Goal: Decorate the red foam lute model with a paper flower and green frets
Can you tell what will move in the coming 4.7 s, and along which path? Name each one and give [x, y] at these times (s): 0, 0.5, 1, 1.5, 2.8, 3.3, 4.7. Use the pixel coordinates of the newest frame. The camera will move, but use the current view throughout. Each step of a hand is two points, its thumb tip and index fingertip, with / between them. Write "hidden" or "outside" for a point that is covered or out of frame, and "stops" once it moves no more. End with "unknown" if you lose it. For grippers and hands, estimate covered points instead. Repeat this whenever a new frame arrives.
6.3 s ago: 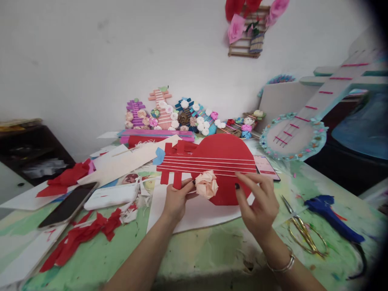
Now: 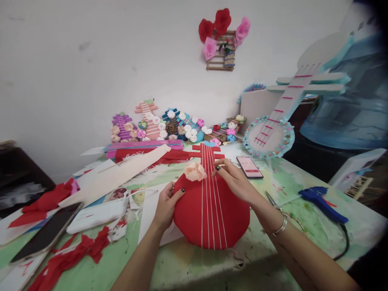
red foam lute model: [211, 202] [212, 204] [212, 204] [212, 205] [208, 198] [202, 191] [181, 182]
left hand: [186, 189]/[184, 188] [187, 190]/[185, 190] [188, 191]/[186, 191] [188, 191]/[185, 192] [185, 188]/[183, 188] [184, 186]/[181, 187] [172, 185]/[170, 188]
right hand: [220, 168]/[214, 166] [215, 166]/[211, 168] [213, 165]/[209, 167] [213, 164]/[208, 166] [209, 179]/[206, 174] [201, 180]/[198, 184] [185, 176]/[175, 168]

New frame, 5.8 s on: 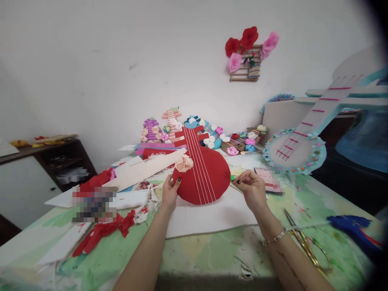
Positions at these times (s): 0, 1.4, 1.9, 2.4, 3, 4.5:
red foam lute model: [201, 172] hidden hidden hidden [215, 150] [215, 150]
long peach crepe paper strip: [144, 169] [144, 169] [144, 169] [144, 169] [160, 161] [167, 156]
green utility knife: [233, 178] [233, 178] [233, 178] [233, 178] [233, 178] [240, 186]
right hand: [235, 182]/[242, 180] [216, 199]/[213, 197] [212, 202]/[208, 202] [217, 201]/[209, 202] [215, 199]/[211, 200] [244, 194]/[244, 187]

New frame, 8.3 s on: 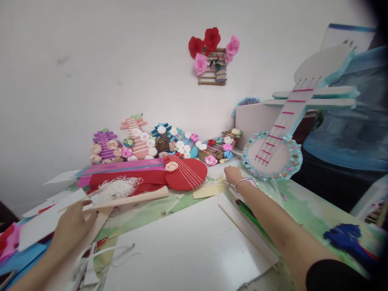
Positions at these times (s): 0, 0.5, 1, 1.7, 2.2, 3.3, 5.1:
long peach crepe paper strip: [106, 210] [72, 244] stops
small white paper piece: [218, 171] [222, 170] [197, 202] [173, 272] [180, 271] [176, 259] [181, 228]
left hand: [100, 205]/[100, 200] [125, 228]/[130, 209] [168, 234]/[162, 209] [175, 243]/[165, 260] [177, 256]/[175, 256] [162, 231]/[147, 251] unknown
right hand: [225, 176]/[226, 171] [228, 159]/[230, 156] [201, 179]/[199, 176] [196, 248]/[184, 219] [193, 236]/[189, 234] [201, 221]/[205, 219] [204, 226]/[208, 229]

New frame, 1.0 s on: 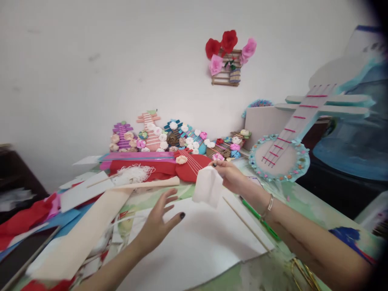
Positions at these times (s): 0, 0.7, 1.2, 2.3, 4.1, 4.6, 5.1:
small white paper piece: [208, 187] [187, 233] [191, 235] [190, 223] [193, 209] [195, 207] [191, 210]
left hand: [180, 212]/[176, 192] [186, 220]/[176, 233] [186, 232]/[184, 232] [175, 209]/[163, 224] unknown
right hand: [211, 170]/[209, 168] [202, 228]/[193, 204] [200, 219]/[196, 217] [209, 205]/[212, 205] [209, 213]/[213, 216] [212, 207]/[217, 210] [206, 214]/[210, 217]

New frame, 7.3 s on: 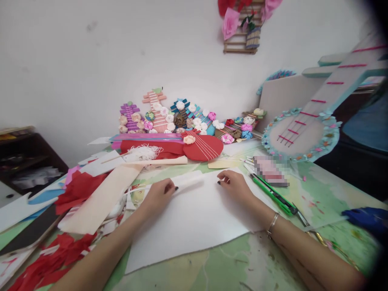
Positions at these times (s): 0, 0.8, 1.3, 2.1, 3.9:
small white paper piece: [188, 181] [154, 167] [154, 171] stops
pale yellow paper piece: [223, 164] [197, 170] [198, 186] [192, 180] [194, 180]
gold-handled scissors: [318, 238] [318, 238] [318, 238] [329, 251] [344, 247]
left hand: [174, 188]/[171, 193] [164, 173]/[163, 175] [192, 195]/[189, 195] [189, 194]/[188, 190] [187, 190]/[186, 190]
right hand: [220, 181]/[217, 179] [210, 166]/[207, 167] [257, 202]/[248, 198] [317, 228]/[313, 227] [314, 243]/[319, 244]

